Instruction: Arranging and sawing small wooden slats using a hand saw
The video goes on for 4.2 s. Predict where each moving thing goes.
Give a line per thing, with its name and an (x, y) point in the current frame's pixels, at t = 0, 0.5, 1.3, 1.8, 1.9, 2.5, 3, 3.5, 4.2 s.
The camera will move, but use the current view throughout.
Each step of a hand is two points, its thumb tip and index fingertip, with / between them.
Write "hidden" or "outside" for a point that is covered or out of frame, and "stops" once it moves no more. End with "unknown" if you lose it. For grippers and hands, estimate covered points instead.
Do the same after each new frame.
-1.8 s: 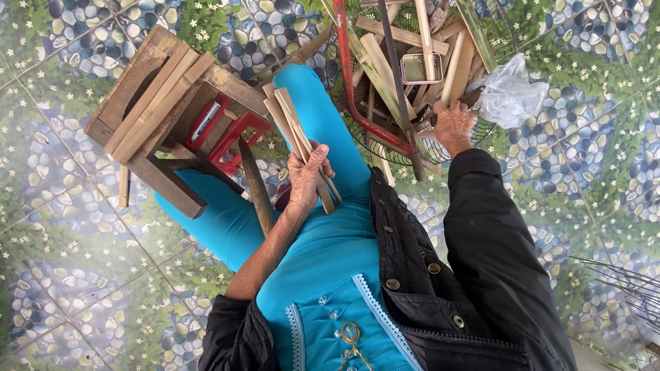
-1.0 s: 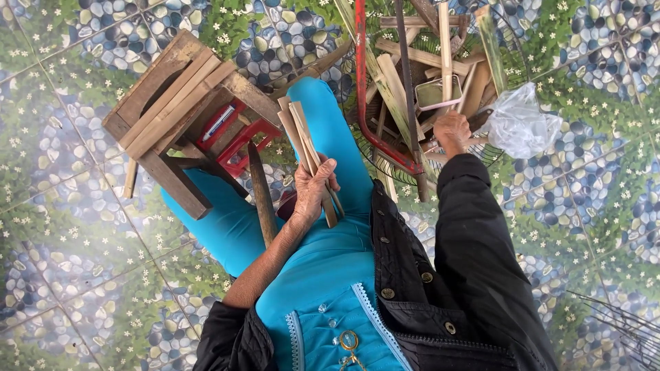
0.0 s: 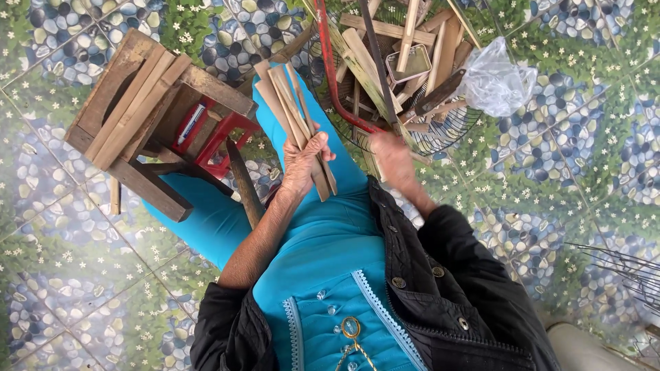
bundle of short wooden slats: (297, 128) (298, 132) (293, 136) (297, 133) (297, 133) (296, 134) (299, 141) (297, 143) (274, 137)
short wooden slat: hidden hidden (431, 106) (460, 96) (473, 69) (303, 123) (312, 133) hidden hidden
short wooden slat: hidden hidden hidden hidden hidden hidden (420, 121) (437, 111) (334, 133)
left hand: (325, 133)/(319, 127) (324, 139)/(317, 133) (319, 138)/(313, 134) (322, 143)/(318, 132) (322, 144)/(319, 132) (325, 144)/(319, 135) (329, 157)/(322, 148) (325, 157)/(317, 152) (305, 152)/(301, 145)
right hand: (373, 146)/(372, 140) (436, 123)/(445, 106) (438, 118)/(440, 110) (487, 100)/(495, 106) (487, 95)/(486, 97) (323, 167)/(319, 145) (440, 114)/(441, 111) (432, 117)/(442, 118) (350, 203)/(361, 211)

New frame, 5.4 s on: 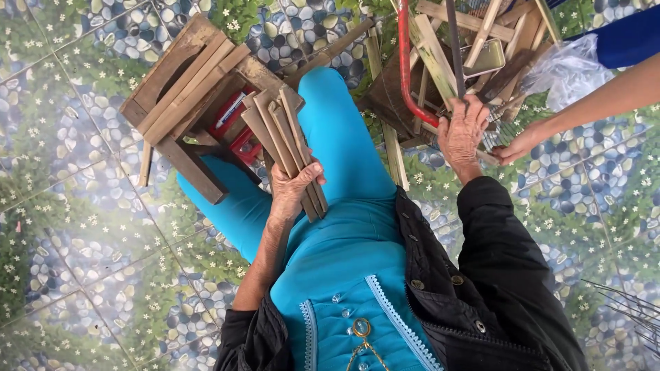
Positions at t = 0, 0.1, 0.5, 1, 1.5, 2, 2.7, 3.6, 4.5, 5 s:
bundle of short wooden slats: (289, 150) (288, 152) (290, 153) (291, 143) (241, 144) (293, 181) (282, 160) (325, 169) (246, 44) (262, 46)
red-framed hand saw: (429, 57) (437, 55) (522, 44) (543, 57) (406, 42) (443, 68) (436, 68) (412, 56) stops
left hand: (320, 171)/(310, 154) (318, 173)/(309, 154) (320, 171)/(313, 156) (316, 176)/(305, 158) (242, 171)/(227, 164) (296, 196)/(283, 187) (302, 182)/(285, 173) (342, 209)/(332, 191) (286, 73)/(266, 62) (290, 78)/(275, 83)
right hand: (438, 120)/(444, 105) (434, 123)/(449, 109) (517, 74)/(526, 82) (583, 56)/(571, 77) (441, 105)/(444, 109) (470, 122)/(459, 136) (462, 135)/(444, 138) (333, 185)/(313, 149) (201, 49)/(215, 39) (224, 63)/(217, 49)

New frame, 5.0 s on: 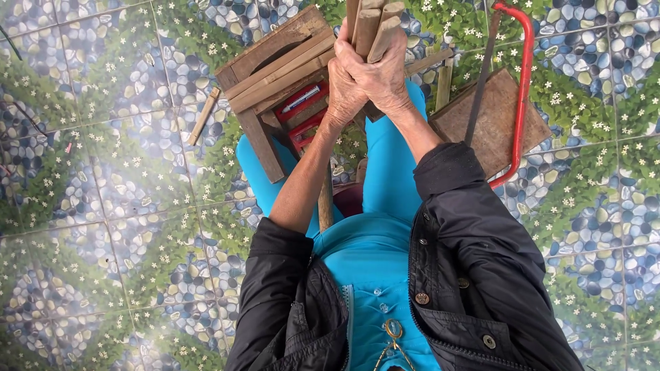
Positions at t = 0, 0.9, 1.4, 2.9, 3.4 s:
bundle of short wooden slats: (372, 41) (354, 83) (324, 162) (300, 109) (308, 140)
left hand: (380, 79)/(364, 79) (357, 162)/(355, 145) (322, 204)/(319, 197) (270, 134)/(275, 130) (303, 162)/(305, 156)
right hand: (338, 46)/(339, 31) (331, 107)/(326, 88) (309, 156)/(312, 151) (288, 85)/(303, 87) (289, 127)/(292, 129)

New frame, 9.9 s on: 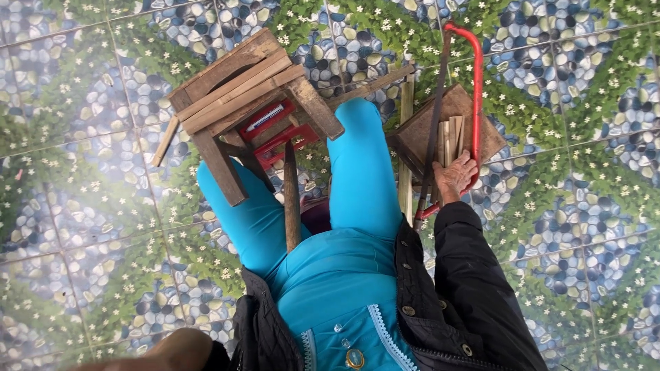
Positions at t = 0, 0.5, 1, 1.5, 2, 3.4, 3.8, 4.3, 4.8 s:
bundle of short wooden slats: (451, 147) (457, 147) (465, 138) (463, 135) (464, 137) (446, 148) (441, 149) (443, 143) (449, 144)
long wooden-handled knife: (291, 197) (291, 197) (291, 197) (291, 197) (291, 197) (290, 197) (280, 196) (277, 211) (277, 211)
right hand: (435, 164)/(466, 152) (439, 168)/(462, 159) (447, 158)/(465, 155) (436, 162)/(471, 148) (437, 167)/(451, 159) (454, 167)/(459, 166) (468, 165)/(473, 162) (459, 163)/(465, 158) (452, 171)/(461, 162)

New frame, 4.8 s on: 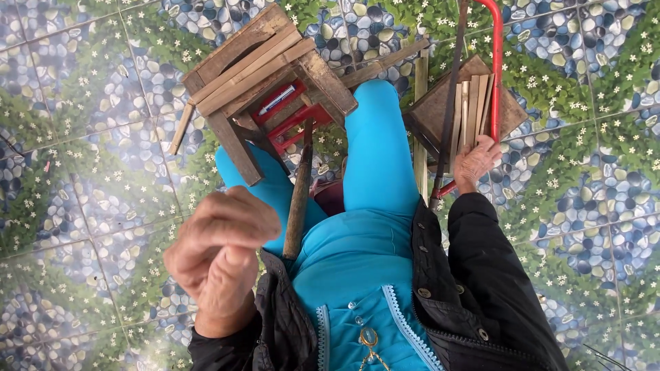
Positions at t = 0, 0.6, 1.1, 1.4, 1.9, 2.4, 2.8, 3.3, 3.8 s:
red-framed hand saw: (474, 93) (474, 89) (481, 95) (513, 91) (478, 81) (432, 73) (393, 73) (356, 89) (352, 96)
left hand: (243, 249)/(258, 244) (233, 179)/(248, 175) (242, 79)/(212, 45) (271, 76)/(251, 48) (262, 79)/(248, 52) (253, 83)/(238, 50) (318, 125)/(303, 89) (312, 123)/(322, 109) (316, 129)/(326, 128)
right hand: (470, 150)/(480, 141) (447, 173)/(439, 179) (463, 187)/(459, 192) (481, 197)/(477, 201) (455, 172)/(457, 173) (405, 164)/(415, 167) (384, 168)/(392, 175) (369, 176)/(375, 185) (373, 188)/(372, 193)

